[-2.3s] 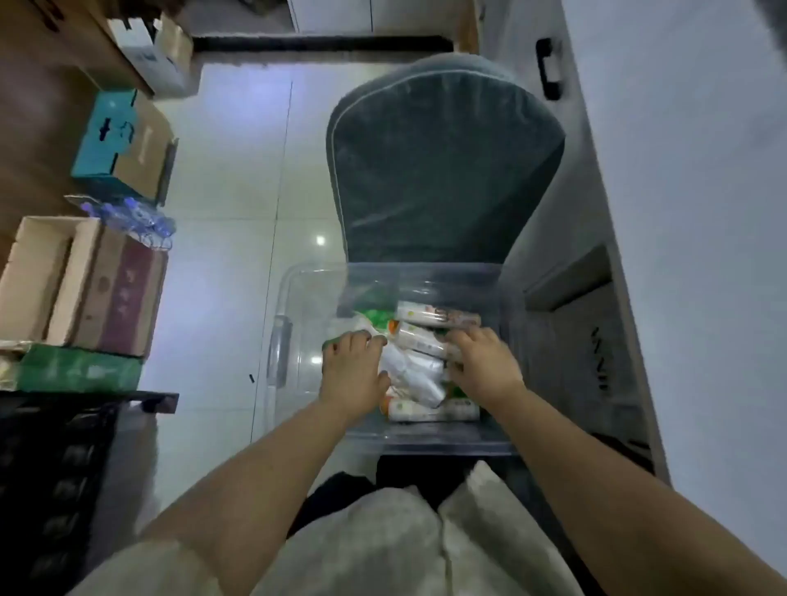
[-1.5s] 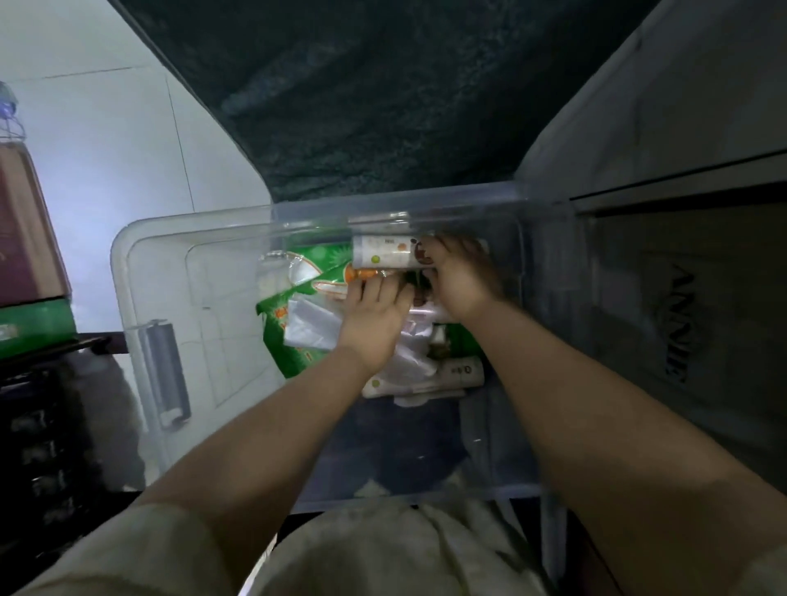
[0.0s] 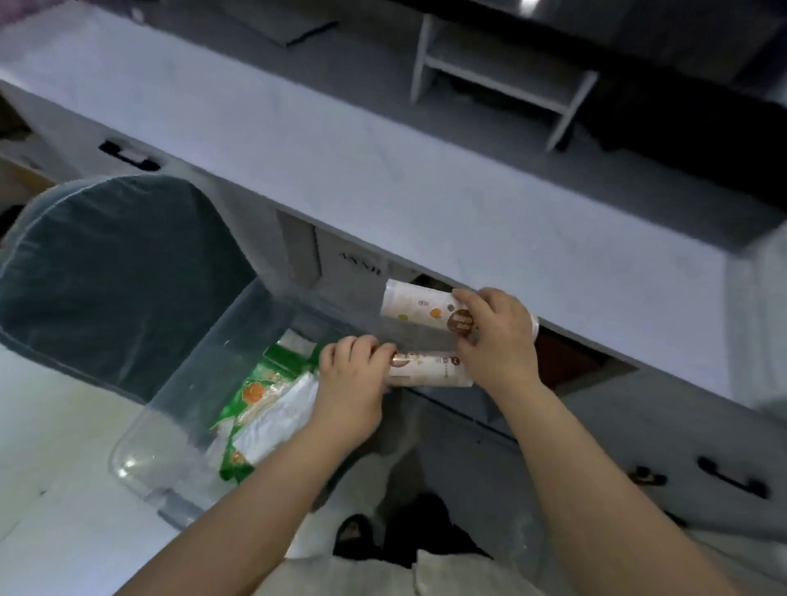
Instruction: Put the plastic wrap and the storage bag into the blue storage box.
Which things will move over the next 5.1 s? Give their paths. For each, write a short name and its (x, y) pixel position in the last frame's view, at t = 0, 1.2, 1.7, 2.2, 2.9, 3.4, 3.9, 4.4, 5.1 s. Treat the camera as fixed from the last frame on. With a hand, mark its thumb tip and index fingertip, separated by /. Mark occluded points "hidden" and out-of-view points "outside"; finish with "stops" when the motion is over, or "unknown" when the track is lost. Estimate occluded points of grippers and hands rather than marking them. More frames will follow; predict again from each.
printed roll with coloured dots: (455, 312) outside outside outside outside outside outside hidden hidden
printed roll with orange label: (412, 367) outside outside outside outside outside outside outside hidden
left hand: (380, 393)/(388, 353) outside outside outside outside outside outside outside (595, 549)/(558, 510)
right hand: (460, 337)/(458, 294) outside outside outside outside outside outside outside (641, 484)/(617, 458)

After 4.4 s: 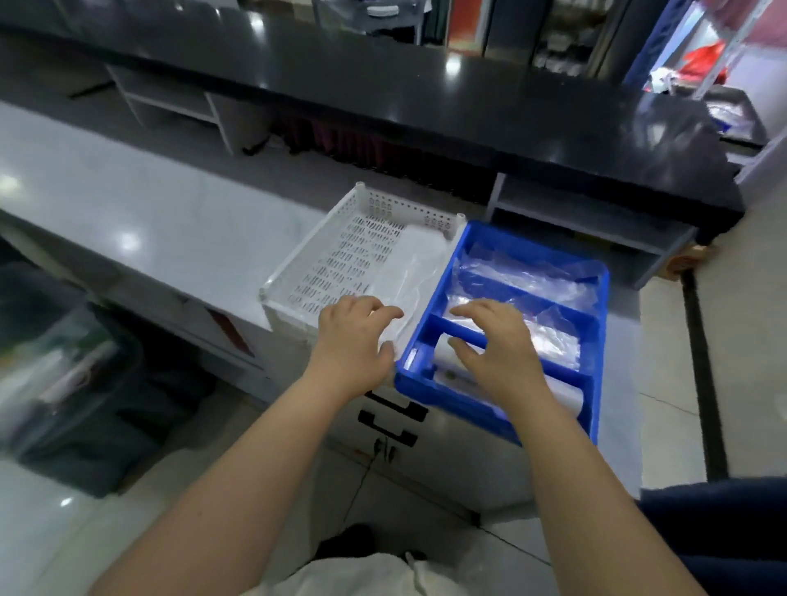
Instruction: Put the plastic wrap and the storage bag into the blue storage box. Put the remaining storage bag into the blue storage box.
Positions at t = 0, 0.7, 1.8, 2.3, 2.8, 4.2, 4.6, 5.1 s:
banded bundle of translucent storage bags: hidden (3, 374) (3, 374) (17, 373) outside (98, 210) (370, 238) (518, 215)
loose clear pack of storage bags: (535, 334) (535, 334) (535, 334) (535, 334) (535, 334) (535, 334) (535, 334) (493, 325)
left hand: (385, 347)/(395, 316) outside outside (18, 394)/(19, 373) (7, 382)/(7, 375) (194, 246)/(182, 230) (396, 260)/(415, 250) (505, 241)/(533, 226)
right hand: (453, 342)/(453, 311) outside (13, 334)/(4, 334) (44, 353)/(39, 352) (21, 340)/(12, 337) (224, 309)/(230, 282) (446, 342)/(454, 318) (525, 324)/(528, 298)

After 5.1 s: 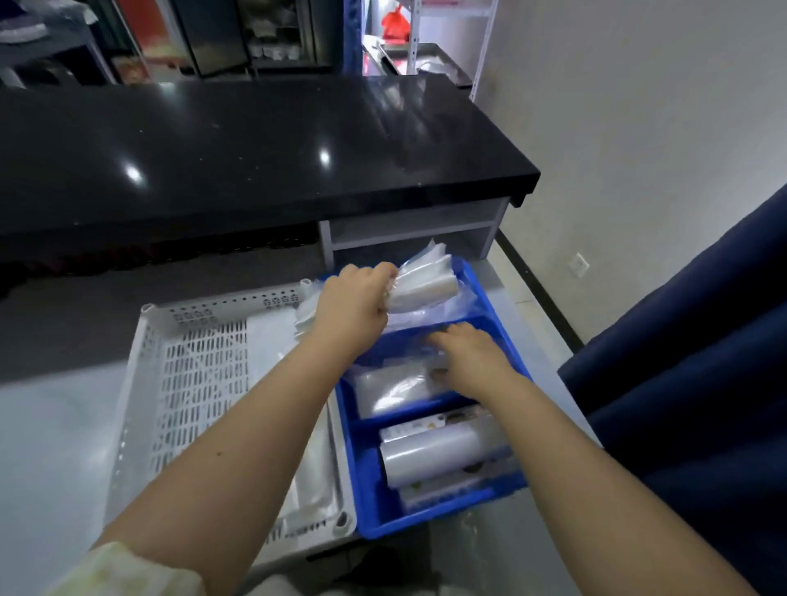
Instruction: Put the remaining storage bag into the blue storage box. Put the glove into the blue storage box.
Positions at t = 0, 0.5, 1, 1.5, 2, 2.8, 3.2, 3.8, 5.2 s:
banded bundle of translucent storage bags: (387, 292) (397, 292) (372, 273) (434, 328) (421, 348) (400, 340) stops
loose clear pack of storage bags: (406, 383) (415, 386) (427, 367) (528, 350) (529, 355) (426, 375) (400, 378) stops
left hand: (372, 302)/(389, 272) (396, 303)/(409, 269) (375, 293)/(380, 250) (448, 347)/(453, 315) (430, 362)/(432, 326) (409, 388)/(408, 366) (379, 350)/(375, 326) outside outside
right hand: (437, 368)/(423, 339) (434, 388)/(416, 370) (468, 362)/(447, 351) (555, 340)/(544, 337) (550, 349)/(541, 349) (437, 377)/(419, 375) (407, 354)/(392, 328) outside outside

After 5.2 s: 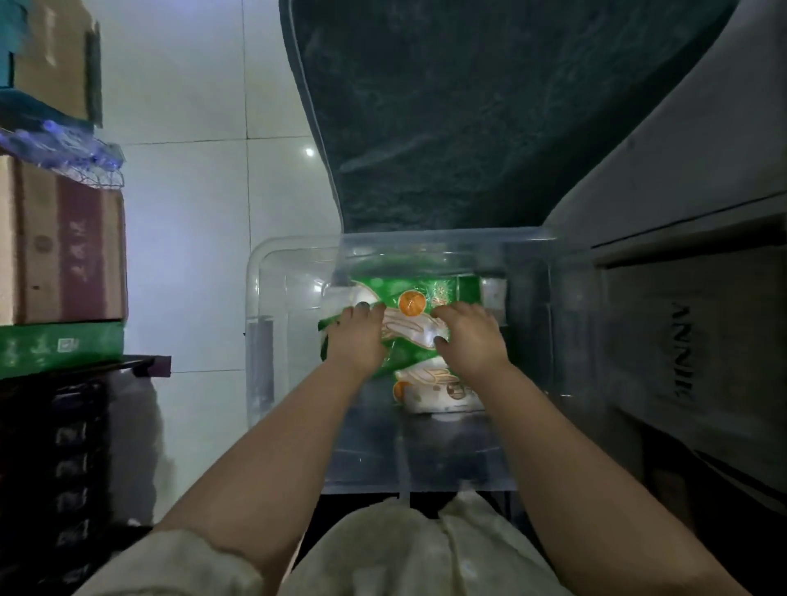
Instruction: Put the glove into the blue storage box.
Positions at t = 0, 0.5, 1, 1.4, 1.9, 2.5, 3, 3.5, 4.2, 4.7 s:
green pack of disposable gloves: (396, 322) (410, 306) (410, 319) (418, 343) (537, 373) hidden hidden hidden hidden hidden
left hand: (378, 345)/(379, 305) (417, 296)/(414, 287) (424, 332)/(411, 288) (418, 339)/(422, 320) (516, 354)/(561, 336) unknown
right hand: (440, 338)/(432, 312) (462, 319)/(461, 299) (458, 334)/(452, 315) (476, 362)/(469, 341) (603, 477)/(610, 440) unknown

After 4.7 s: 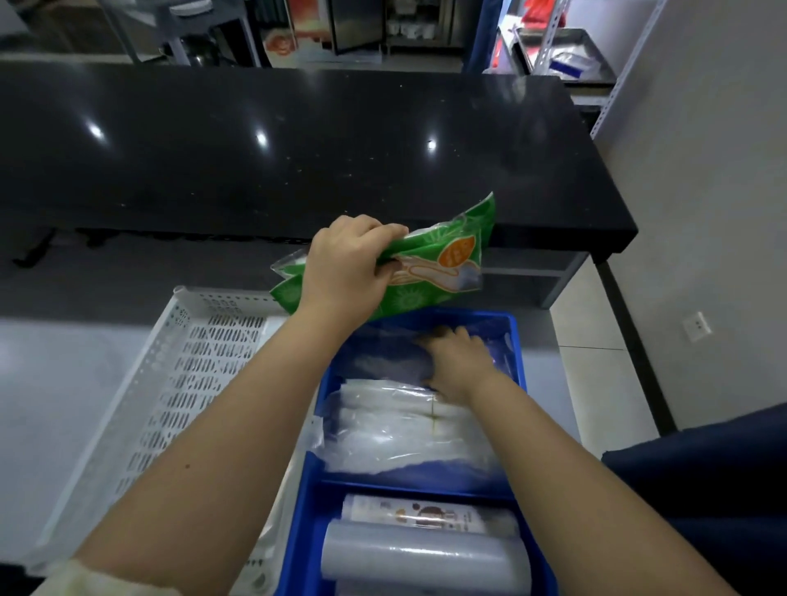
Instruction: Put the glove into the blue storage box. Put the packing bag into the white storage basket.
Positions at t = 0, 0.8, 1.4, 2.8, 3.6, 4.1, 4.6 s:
green pack of disposable gloves: (391, 270) (399, 277) (420, 322) (416, 314) stops
crumpled clear plastic pack: (412, 356) (450, 365) (494, 384) (414, 359) hidden hidden hidden
left hand: (391, 263)/(398, 230) (402, 269)/(412, 234) (421, 316)/(433, 289) (391, 358)/(394, 345) outside outside outside
right hand: (425, 374)/(414, 336) (459, 371)/(436, 351) (480, 390)/(465, 373) (435, 359)/(425, 340) outside outside outside

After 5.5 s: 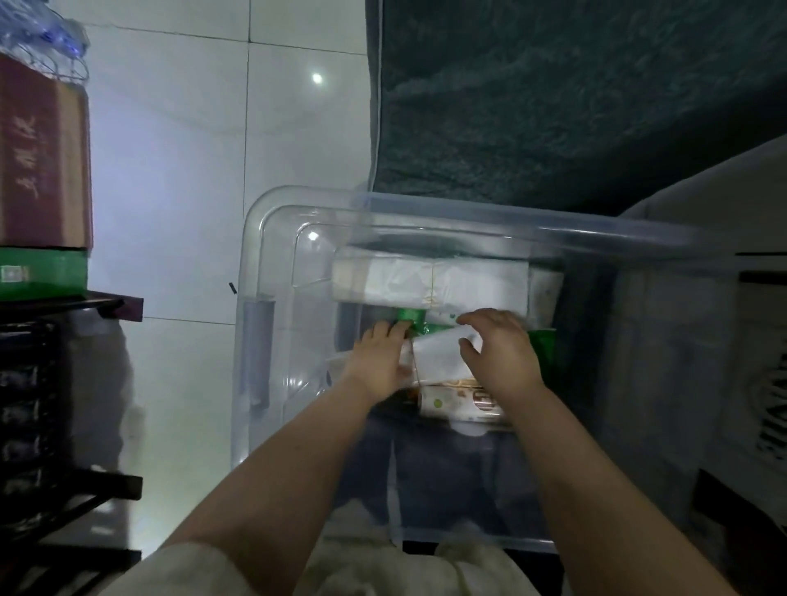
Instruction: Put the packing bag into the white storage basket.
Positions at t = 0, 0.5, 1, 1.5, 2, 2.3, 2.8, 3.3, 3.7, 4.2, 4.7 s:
rubber-banded bunch of white packing bags: (416, 359) (442, 282) (441, 304) (457, 318) outside hidden hidden hidden outside outside outside
left hand: (410, 371)/(403, 326) (430, 282)/(437, 260) (430, 311)/(425, 272) (449, 328)/(453, 305) unknown
right hand: (467, 342)/(460, 322) (488, 306)/(484, 288) (487, 323)/(479, 307) (536, 387)/(529, 367) outside unknown

